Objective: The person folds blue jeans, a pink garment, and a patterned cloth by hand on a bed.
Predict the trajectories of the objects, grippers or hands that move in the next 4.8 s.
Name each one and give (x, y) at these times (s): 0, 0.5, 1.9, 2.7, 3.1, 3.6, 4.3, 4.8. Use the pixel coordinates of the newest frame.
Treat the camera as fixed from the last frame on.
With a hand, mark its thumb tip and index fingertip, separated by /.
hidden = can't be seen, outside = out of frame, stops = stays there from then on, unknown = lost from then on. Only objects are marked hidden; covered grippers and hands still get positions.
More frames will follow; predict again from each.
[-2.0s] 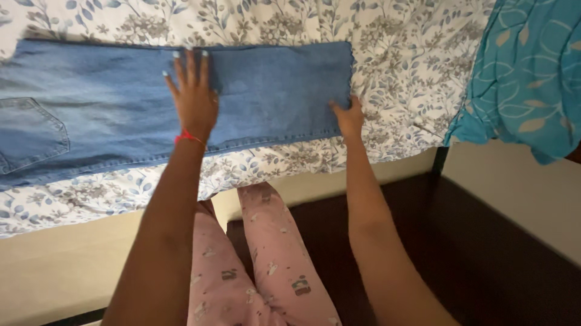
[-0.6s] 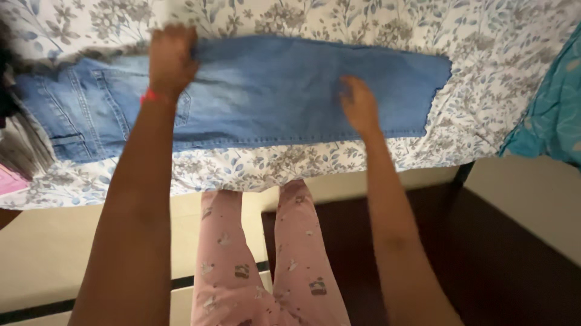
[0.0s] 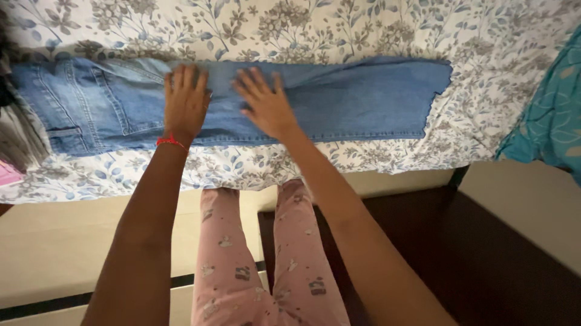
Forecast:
blue jeans: (231, 104) (242, 105) (249, 109) (199, 99) (194, 96) (186, 98) (183, 97) (180, 96)
left hand: (211, 94)/(205, 77) (210, 96)/(203, 65) (265, 108)/(287, 83) (241, 72)/(232, 66) (257, 70)/(250, 52) (232, 85)/(229, 76) (234, 95)/(226, 65) (237, 103)/(218, 71)
right hand: (246, 111)/(238, 80) (393, 105)/(411, 76) (417, 144)/(432, 116) (342, 76)/(350, 50) (347, 67)/(355, 69) (327, 63)/(341, 54) (299, 95)/(302, 69) (317, 96)/(327, 81)

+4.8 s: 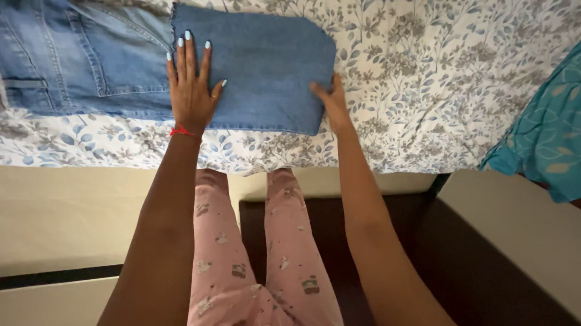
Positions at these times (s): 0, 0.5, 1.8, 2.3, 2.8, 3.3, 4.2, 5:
blue jeans: (163, 68) (241, 84) (191, 76) (196, 81) (194, 82) (212, 80) (366, 107) (356, 100)
left hand: (227, 82)/(208, 44) (262, 102)/(248, 65) (104, 83)/(119, 72) (191, 100)/(182, 67) (135, 93)/(98, 68) (161, 103)/(147, 77) (386, 141)/(382, 107) (344, 120)/(349, 94)
right hand: (312, 82)/(322, 69) (365, 105)/(384, 89) (235, 95)/(240, 66) (217, 95)/(212, 66) (254, 97)/(276, 76) (271, 86)/(282, 74) (400, 132)/(409, 108) (409, 116)/(418, 99)

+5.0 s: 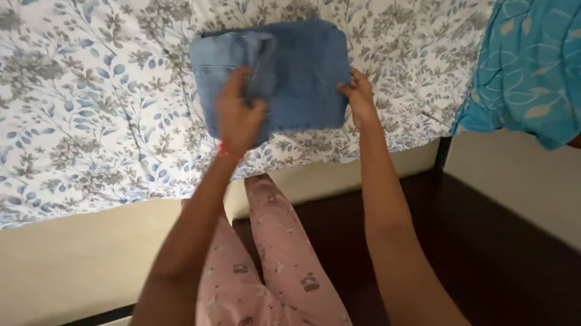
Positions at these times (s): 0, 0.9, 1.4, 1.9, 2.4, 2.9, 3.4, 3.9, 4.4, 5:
blue jeans: (272, 80) (170, 95) (168, 93) (171, 94) (173, 87) (171, 85) (173, 91) (176, 92) (162, 95) (139, 87)
left hand: (253, 100)/(249, 73) (31, 123)/outside (213, 86)/(182, 64) (219, 113)/(228, 77) (211, 102)/(216, 67) (222, 108)/(207, 54) (208, 105)/(200, 63) (230, 116)/(214, 85) (211, 99)/(215, 88) (44, 88)/(80, 87)
right hand: (340, 86)/(347, 67) (224, 94)/(218, 54) (219, 105)/(218, 78) (230, 147)/(222, 135) (286, 104)/(289, 90) (292, 107)/(294, 94) (291, 129)/(293, 116) (313, 87)/(319, 75) (253, 122)/(271, 86) (76, 117)/(66, 87)

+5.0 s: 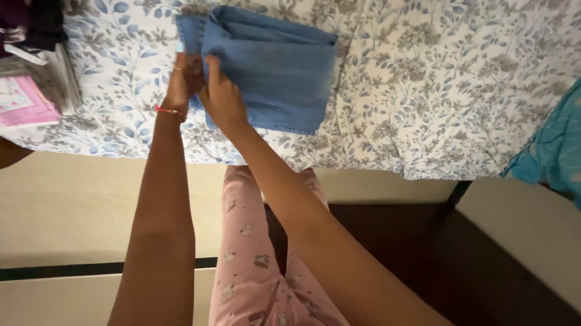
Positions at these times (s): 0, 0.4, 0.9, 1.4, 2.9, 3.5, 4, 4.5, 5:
blue jeans: (261, 71) (262, 71) (263, 71) (265, 77) outside outside outside outside outside
left hand: (182, 52)/(205, 58) (215, 64)/(208, 52) (239, 81)/(235, 47) (221, 82)/(188, 54) outside outside outside (233, 83)/(227, 48) (279, 77)/(277, 55)
right hand: (206, 85)/(210, 57) (304, 86)/(314, 61) (295, 82)/(306, 55) (308, 92)/(334, 79) outside outside outside (316, 29)/(324, 7) (321, 16)/outside

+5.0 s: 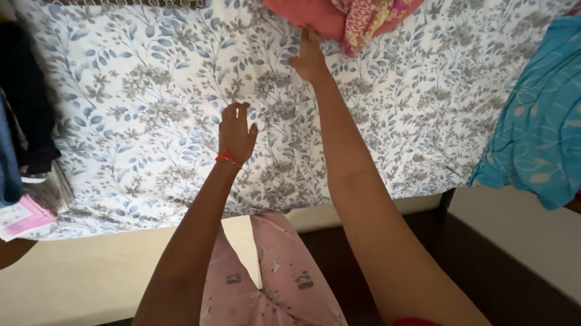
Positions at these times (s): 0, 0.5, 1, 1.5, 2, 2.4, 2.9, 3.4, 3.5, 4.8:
salmon-pink drawstring garment: (313, 15) (531, 60) (406, 241) hidden hidden hidden hidden hidden hidden hidden
left hand: (253, 126)/(247, 105) (286, 81)/(302, 85) (335, 118)/(338, 89) (161, 260)/(156, 229) unknown
right hand: (288, 59)/(302, 25) (399, 99)/(402, 85) (358, 160)/(336, 150) (367, 91)/(337, 58) (159, 210)/(189, 122) unknown

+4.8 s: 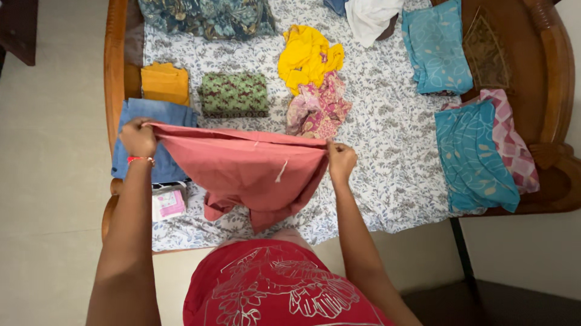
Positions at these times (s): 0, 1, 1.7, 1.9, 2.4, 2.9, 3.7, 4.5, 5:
salmon-pink drawstring garment: (247, 172) (247, 166) (242, 148) (243, 137) (240, 120) (235, 120) (241, 127) (264, 104) (251, 184)
left hand: (145, 126)/(152, 121) (162, 103)/(150, 96) (160, 66)/(174, 55) (187, 49)/(201, 35) (196, 0)/outside outside (131, 21)/(150, 14) outside (266, 155)/(271, 154)
right hand: (331, 143)/(331, 147) (340, 143)/(338, 134) (344, 159)/(331, 150) (325, 164)/(313, 156) (311, 149)/(290, 143) (333, 108)/(330, 103) (335, 112)/(341, 102) (394, 136)/(398, 121) (296, 162)/(292, 157)

